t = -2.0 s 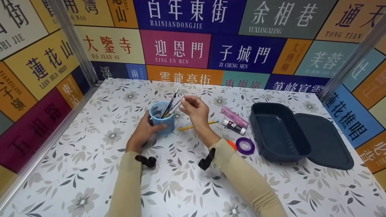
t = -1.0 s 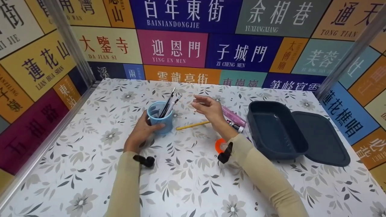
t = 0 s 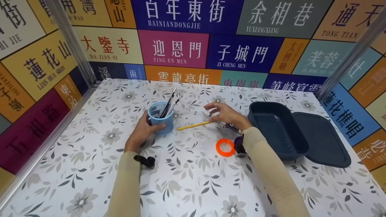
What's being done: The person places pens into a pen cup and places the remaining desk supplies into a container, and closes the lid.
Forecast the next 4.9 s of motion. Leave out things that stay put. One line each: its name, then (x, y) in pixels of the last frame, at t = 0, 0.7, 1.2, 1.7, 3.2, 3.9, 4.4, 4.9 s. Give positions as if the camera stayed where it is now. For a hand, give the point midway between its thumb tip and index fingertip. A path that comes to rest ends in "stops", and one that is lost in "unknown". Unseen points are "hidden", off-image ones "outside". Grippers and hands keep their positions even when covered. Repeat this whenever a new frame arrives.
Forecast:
yellow pencil: (197, 125) (197, 125) (196, 125) (196, 125) (198, 108) (200, 111) (190, 107) (184, 100)
right hand: (210, 112) (210, 116) (211, 118) (212, 120) (215, 97) (209, 90) (201, 85) (199, 80)

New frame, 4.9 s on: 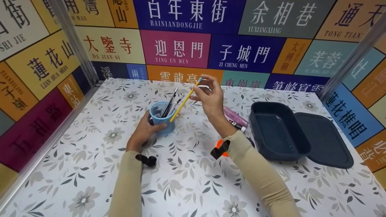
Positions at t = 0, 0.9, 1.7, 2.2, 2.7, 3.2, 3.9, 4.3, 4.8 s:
yellow pencil: (186, 99) (180, 102) (178, 106) (175, 108) stops
right hand: (200, 80) (195, 86) (193, 93) (189, 96) (190, 99) (200, 97) (228, 101) (254, 99) (285, 98)

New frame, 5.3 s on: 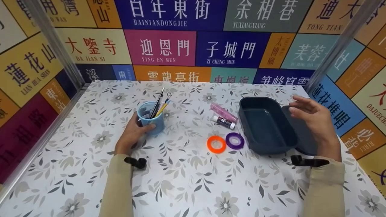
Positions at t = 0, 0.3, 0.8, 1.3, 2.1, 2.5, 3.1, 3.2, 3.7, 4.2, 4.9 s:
left hand: (155, 114) (154, 114) (154, 114) (149, 116) (133, 101) (141, 92) (162, 91) (167, 93) (189, 103) (205, 116) (213, 128)
right hand: (294, 101) (298, 108) (295, 120) stops

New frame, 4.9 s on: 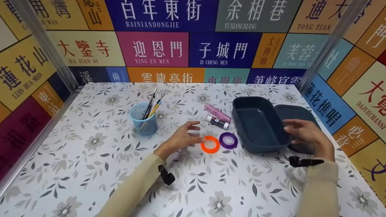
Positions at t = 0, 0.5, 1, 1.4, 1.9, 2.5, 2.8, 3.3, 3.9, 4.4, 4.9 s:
orange tape roll: (210, 144) (210, 144) (210, 144) (210, 144) (210, 145) (211, 141) (211, 137) (220, 128) (236, 123) (251, 121) (262, 124)
left hand: (206, 128) (211, 136) (212, 139) (213, 140) (214, 143) (214, 139) (214, 135) (223, 126) (240, 121) (254, 119) (266, 122)

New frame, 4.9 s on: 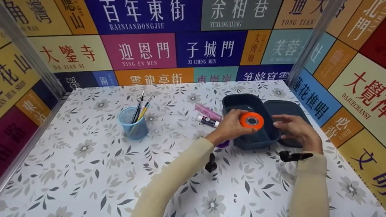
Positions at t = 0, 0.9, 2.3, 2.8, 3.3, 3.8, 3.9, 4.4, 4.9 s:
orange tape roll: (252, 121) (263, 129) (259, 137) stops
left hand: (255, 118) (267, 127) (243, 118) (229, 123) (224, 127) (224, 128) (224, 128) (224, 131) (223, 134)

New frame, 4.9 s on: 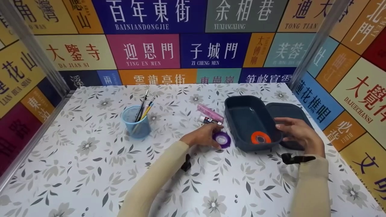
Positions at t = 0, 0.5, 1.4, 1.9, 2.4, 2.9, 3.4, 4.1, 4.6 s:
purple tape roll: (221, 140) (221, 140) (222, 138) (224, 131) (227, 125) (237, 123) (246, 123) (247, 124) (245, 135)
left hand: (225, 134) (226, 136) (227, 138) (228, 131) (231, 124) (241, 122) (250, 121) stops

